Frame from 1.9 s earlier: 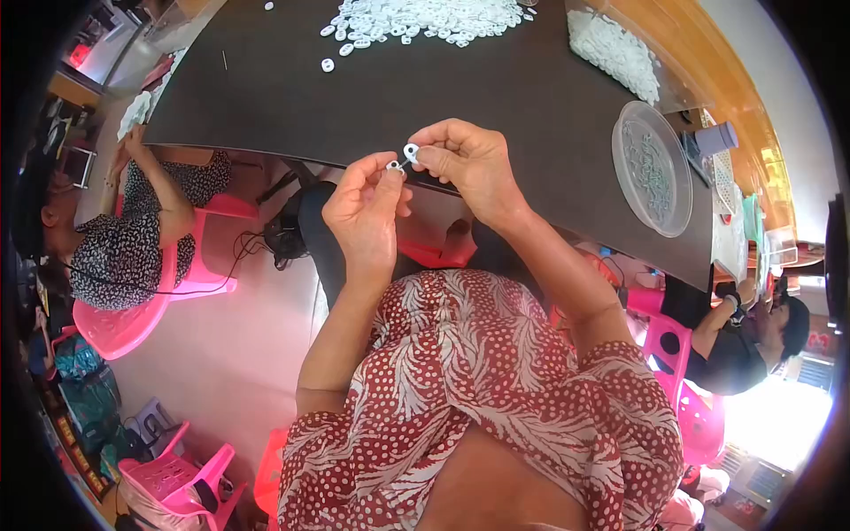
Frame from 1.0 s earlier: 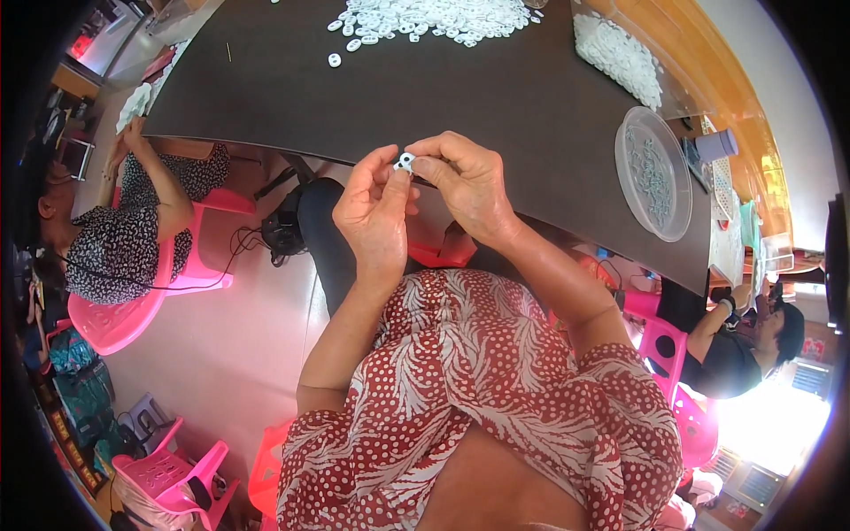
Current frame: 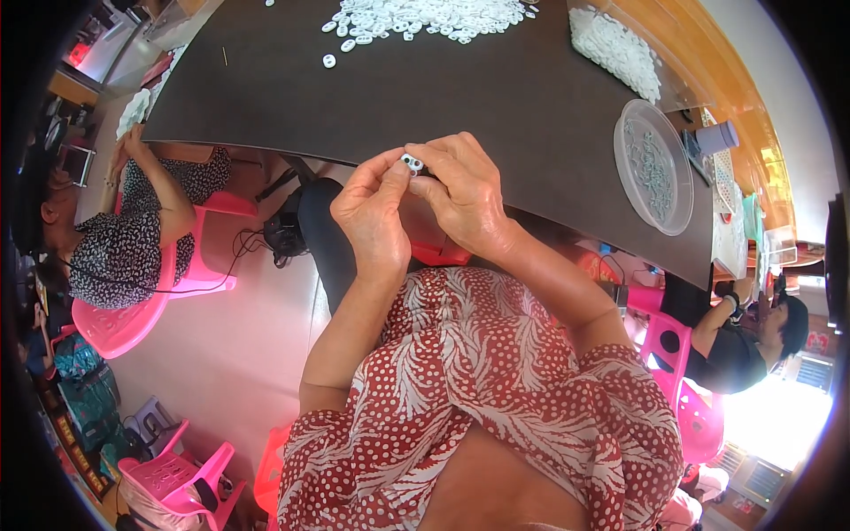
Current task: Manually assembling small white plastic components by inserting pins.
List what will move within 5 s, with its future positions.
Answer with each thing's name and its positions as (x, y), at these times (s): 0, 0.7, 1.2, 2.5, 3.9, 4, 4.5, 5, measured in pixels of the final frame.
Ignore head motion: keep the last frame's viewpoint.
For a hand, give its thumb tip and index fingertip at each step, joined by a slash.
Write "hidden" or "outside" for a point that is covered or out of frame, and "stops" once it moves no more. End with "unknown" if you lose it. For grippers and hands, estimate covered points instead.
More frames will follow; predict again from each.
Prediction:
small white plastic insert: (408, 162) (410, 174) (410, 178) (414, 190) hidden hidden hidden hidden
white oval plastic shell: (413, 162) (407, 163) (407, 170) (414, 186) hidden hidden hidden hidden
left hand: (400, 165)/(399, 149) (399, 171)/(400, 151) (395, 173)/(397, 157) (393, 195)/(402, 180) (314, 100)/(304, 75) (319, 97)/(309, 71) (347, 77)/(309, 36) unknown
right hand: (419, 177)/(413, 146) (421, 181)/(419, 153) (416, 183)/(418, 157) (408, 200)/(421, 175) (658, 23)/(657, 20) (658, 30)/(656, 22) (502, 15)/(506, 5) (492, 3)/(501, 10)

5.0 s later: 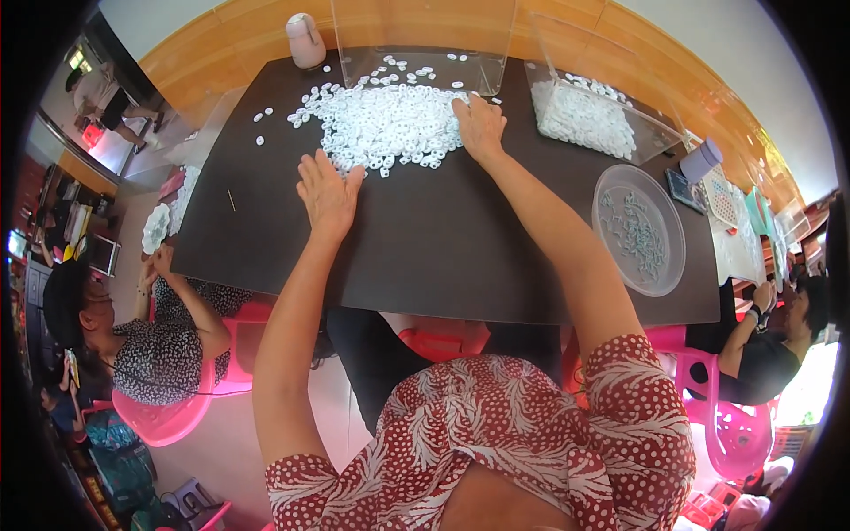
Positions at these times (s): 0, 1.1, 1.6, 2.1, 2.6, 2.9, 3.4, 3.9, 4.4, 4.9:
pile of white plastic parts: (392, 123) (384, 125) (383, 137) (388, 148) (391, 145) (391, 155) (388, 149) (393, 153) (389, 157) (385, 160)
right hand: (455, 105)/(466, 107) (405, 152)/(410, 142) (418, 150)/(423, 131) (416, 150)/(421, 136) (428, 153)/(430, 139) (422, 157)/(423, 141) (420, 155)/(422, 141) stops

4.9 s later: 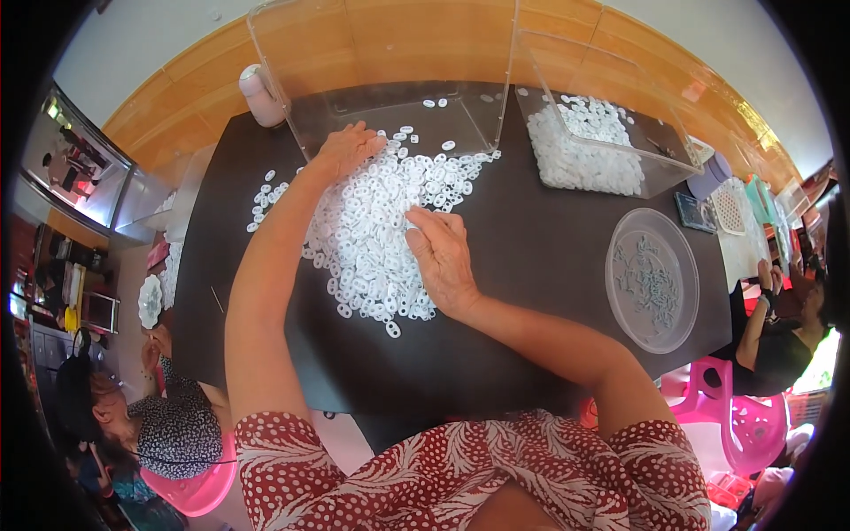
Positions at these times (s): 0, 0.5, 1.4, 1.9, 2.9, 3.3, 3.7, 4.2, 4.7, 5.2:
left hand: (382, 142)/(375, 138) (381, 152)/(378, 146) (399, 184)/(398, 180) (432, 120)/(433, 106) (406, 164)/(418, 160) (350, 149)/(355, 148) (354, 181)/(370, 177) (366, 158)/(388, 147) (397, 159)/(414, 145) (354, 150)/(342, 155)

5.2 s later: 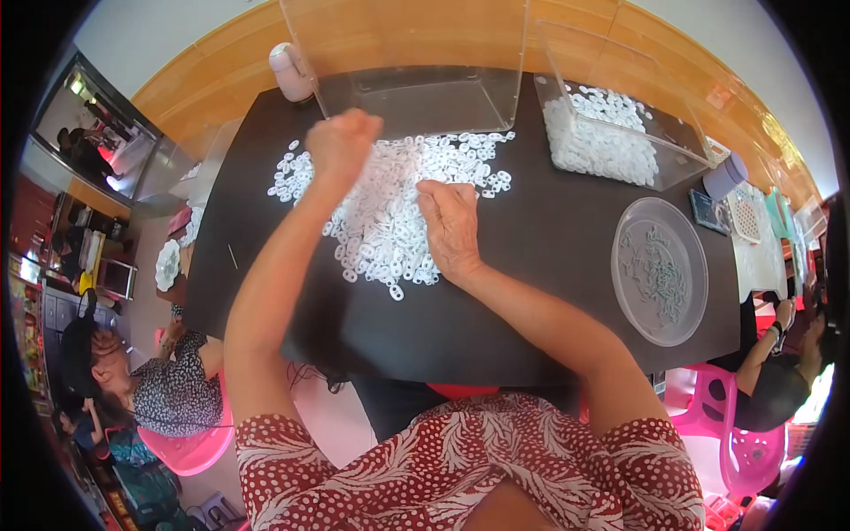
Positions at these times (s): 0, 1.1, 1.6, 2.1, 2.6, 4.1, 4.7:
pile of white plastic parts: (388, 196) (388, 196) (388, 196) (395, 199) (382, 199) (383, 204) (376, 211)
left hand: (373, 122)/(362, 127) (356, 94)/(343, 102) (362, 121)/(379, 112) (391, 131)/(410, 123) (349, 262)/(349, 245) (375, 318)/(359, 293) (380, 314)/(366, 291)
right hand: (420, 201)/(420, 190) (422, 205)/(422, 190) (423, 204)/(422, 191) (421, 203)/(421, 189) (477, 150)/(478, 142) (455, 154)/(455, 153) (438, 181)/(439, 178)

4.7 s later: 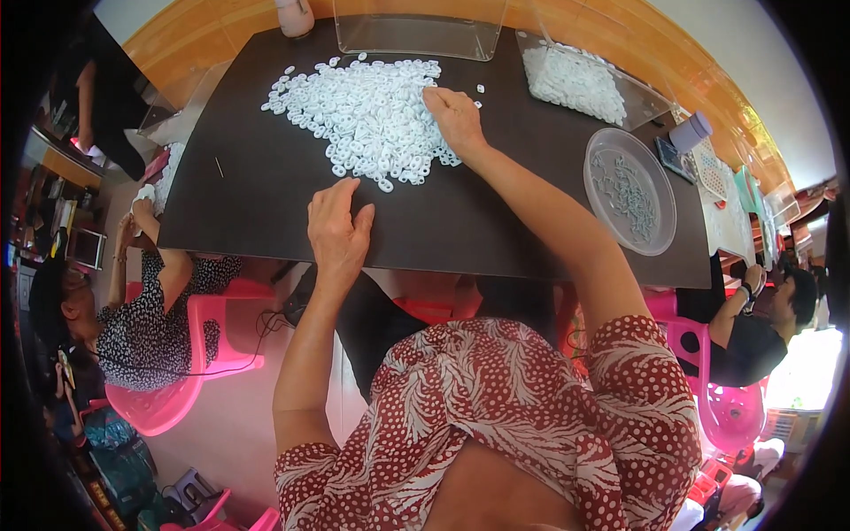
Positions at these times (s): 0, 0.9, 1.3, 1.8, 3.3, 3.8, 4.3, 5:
round clear dish of pins: (630, 191) (630, 191) (630, 191) (630, 191) (597, 166) (589, 166) stops
right hand: (425, 98)/(426, 99) (466, 67)/(457, 71) (450, 77)/(440, 82) (426, 91)/(422, 91) (647, 212)/(647, 211) (636, 195)/(640, 189) (573, 159)/(571, 158) (572, 161)/(573, 160)

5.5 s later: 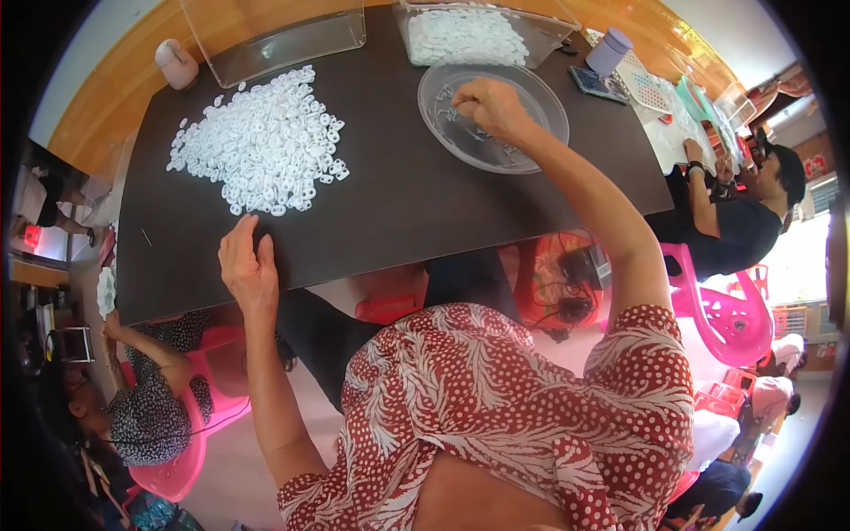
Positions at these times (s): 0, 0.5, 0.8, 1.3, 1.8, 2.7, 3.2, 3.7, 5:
small metal pin: hidden hidden hidden hidden (410, 154) (380, 198) (333, 196) (319, 218) (318, 251)
small white plastic insert: hidden hidden hidden hidden hidden (305, 202) (320, 211) (316, 229) (308, 252)
right hand: (460, 109)/(459, 105) (435, 104)/(440, 104) (436, 104)/(443, 104) (460, 96)/(456, 90) (425, 155)/(420, 148) (392, 201)/(387, 195) (342, 200)/(338, 191) (328, 221)/(323, 211) (325, 247)/(321, 236)

